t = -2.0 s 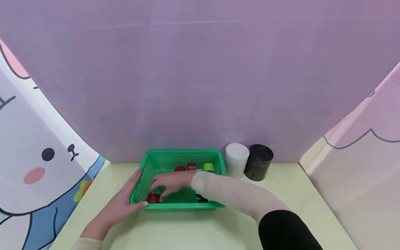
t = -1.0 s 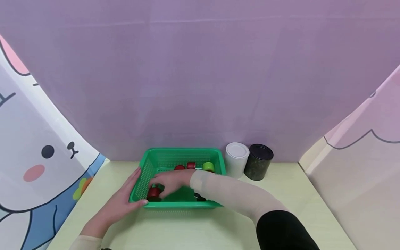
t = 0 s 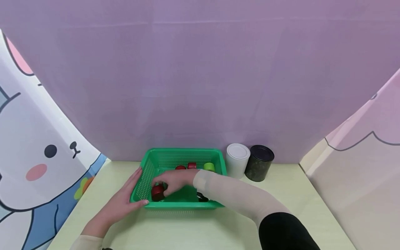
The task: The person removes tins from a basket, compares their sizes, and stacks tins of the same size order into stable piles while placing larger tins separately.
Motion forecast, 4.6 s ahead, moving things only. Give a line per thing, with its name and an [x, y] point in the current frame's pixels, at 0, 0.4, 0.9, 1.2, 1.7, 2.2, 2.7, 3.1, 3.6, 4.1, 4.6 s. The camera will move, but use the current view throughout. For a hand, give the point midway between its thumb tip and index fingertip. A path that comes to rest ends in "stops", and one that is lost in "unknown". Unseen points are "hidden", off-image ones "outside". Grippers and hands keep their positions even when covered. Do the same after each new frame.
small red round tin: [157, 193] [160, 189] [164, 177] [171, 169] [193, 163] [209, 166] [224, 172] [235, 176] [245, 175] [248, 177] [247, 180]
right hand: [156, 192] [158, 188] [162, 176] [168, 167] [191, 159] [209, 162] [222, 168] [232, 171] [243, 171] [242, 177] [242, 181]

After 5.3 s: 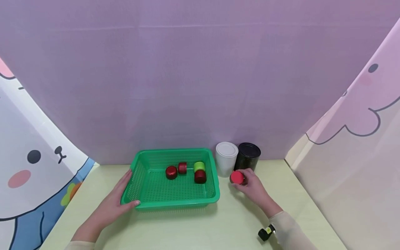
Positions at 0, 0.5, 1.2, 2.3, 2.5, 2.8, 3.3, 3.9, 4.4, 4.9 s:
small red round tin: [237, 178] [236, 178] [233, 180] [231, 179] [231, 179] [231, 179] [229, 183] stops
right hand: [233, 179] [234, 179] [231, 181] [230, 179] [230, 179] [230, 179] [232, 175] [222, 168] [205, 168] [196, 173]

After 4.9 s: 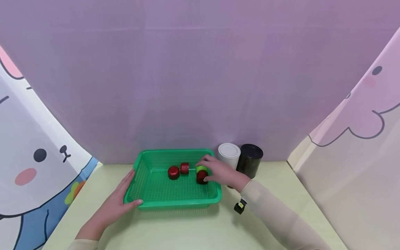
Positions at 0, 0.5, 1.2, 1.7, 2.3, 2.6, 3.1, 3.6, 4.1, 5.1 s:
small red round tin: [202, 178] [202, 178] [201, 178] [202, 179] [201, 179] [200, 177] [198, 173] [201, 165] [210, 164] [233, 162]
right hand: [198, 174] [197, 176] [198, 178] [199, 178] [198, 178] [196, 176] [196, 171] [200, 162] [209, 160] [229, 162]

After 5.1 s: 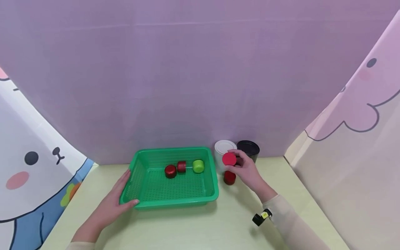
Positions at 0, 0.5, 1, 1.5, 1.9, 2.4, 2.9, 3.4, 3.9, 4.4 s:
small red round tin: [229, 160] [234, 162] [233, 167] [233, 169] stops
right hand: [226, 160] [231, 163] [231, 168] [230, 170] [229, 170] [229, 171] [230, 172] [230, 172] [232, 172] [232, 170]

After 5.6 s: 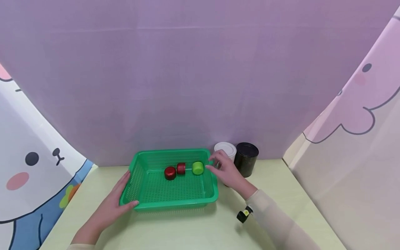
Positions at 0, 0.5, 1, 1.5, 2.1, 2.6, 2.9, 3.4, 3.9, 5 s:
right hand: [205, 165] [196, 163] [186, 160] [178, 156] [171, 160] [175, 163] [176, 165] [177, 169] [178, 172] [177, 167]

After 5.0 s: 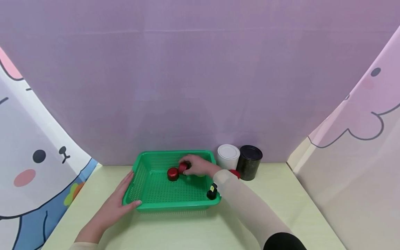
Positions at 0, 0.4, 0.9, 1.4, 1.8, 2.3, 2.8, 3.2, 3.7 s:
small red round tin: [183, 167] [182, 165] [183, 160] [186, 158] [194, 159] [205, 163] [218, 165] [227, 165] [230, 167]
right hand: [180, 168] [178, 165] [179, 161] [184, 157] [191, 158] [203, 163] [216, 164] [226, 162] [230, 164]

